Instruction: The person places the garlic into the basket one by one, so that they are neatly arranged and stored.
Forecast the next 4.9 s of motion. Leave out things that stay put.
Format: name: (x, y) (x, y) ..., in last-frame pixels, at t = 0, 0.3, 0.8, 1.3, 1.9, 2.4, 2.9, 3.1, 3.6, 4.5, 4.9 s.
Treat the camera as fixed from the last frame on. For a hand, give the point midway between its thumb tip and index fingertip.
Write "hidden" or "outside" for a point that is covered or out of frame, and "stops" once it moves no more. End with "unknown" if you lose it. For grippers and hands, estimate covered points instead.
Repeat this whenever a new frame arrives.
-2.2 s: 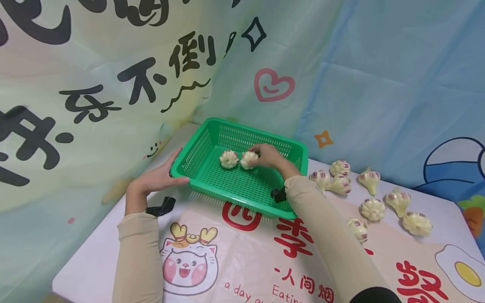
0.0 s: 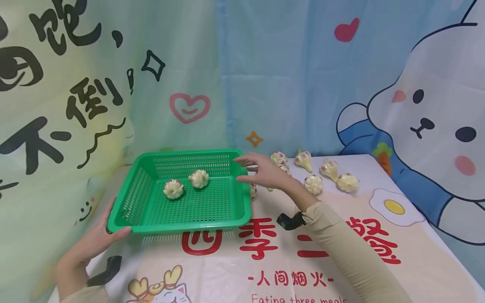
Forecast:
white garlic bulb with purple streaks: hidden (303, 210) (303, 210) (303, 210) (303, 210) (302, 210) (301, 210) (301, 211) (297, 208) (287, 200) (283, 194)
right hand: (242, 170) (269, 175) (301, 192) (306, 201) (307, 203) (307, 204) (307, 206) (306, 205) (303, 203) (293, 196) (290, 190)

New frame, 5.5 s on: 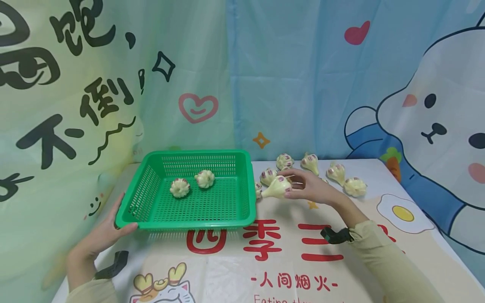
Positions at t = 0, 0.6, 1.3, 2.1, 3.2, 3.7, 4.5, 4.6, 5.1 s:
white garlic bulb with purple streaks: (278, 188) (264, 180) (248, 175) (232, 173) (209, 162) (202, 168) (198, 184) (197, 185) (198, 191)
right hand: (286, 184) (271, 177) (254, 172) (240, 169) (217, 159) (209, 165) (204, 180) (204, 181) (206, 186)

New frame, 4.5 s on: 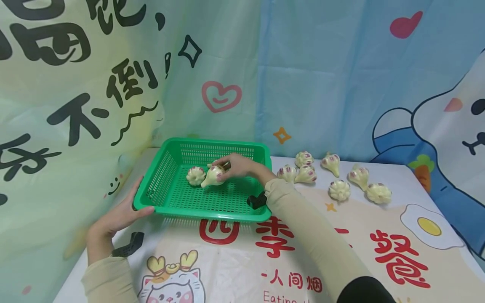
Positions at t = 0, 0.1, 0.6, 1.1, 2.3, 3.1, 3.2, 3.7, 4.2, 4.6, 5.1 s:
white garlic bulb with purple streaks: (214, 176) (214, 177) (214, 183) (214, 185) stops
right hand: (221, 172) (221, 173) (222, 178) (221, 180) (221, 175) (258, 164) (265, 164) (280, 175) (278, 180) (275, 182) (279, 184)

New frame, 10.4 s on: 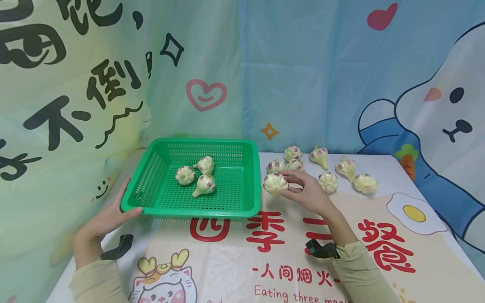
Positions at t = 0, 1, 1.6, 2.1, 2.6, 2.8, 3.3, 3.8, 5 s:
white garlic bulb with purple streaks: (274, 183) (249, 167) (235, 162) (228, 161) (221, 165) (219, 167) (216, 171) stops
right hand: (284, 181) (257, 164) (242, 158) (235, 157) (228, 160) (226, 162) (224, 167) stops

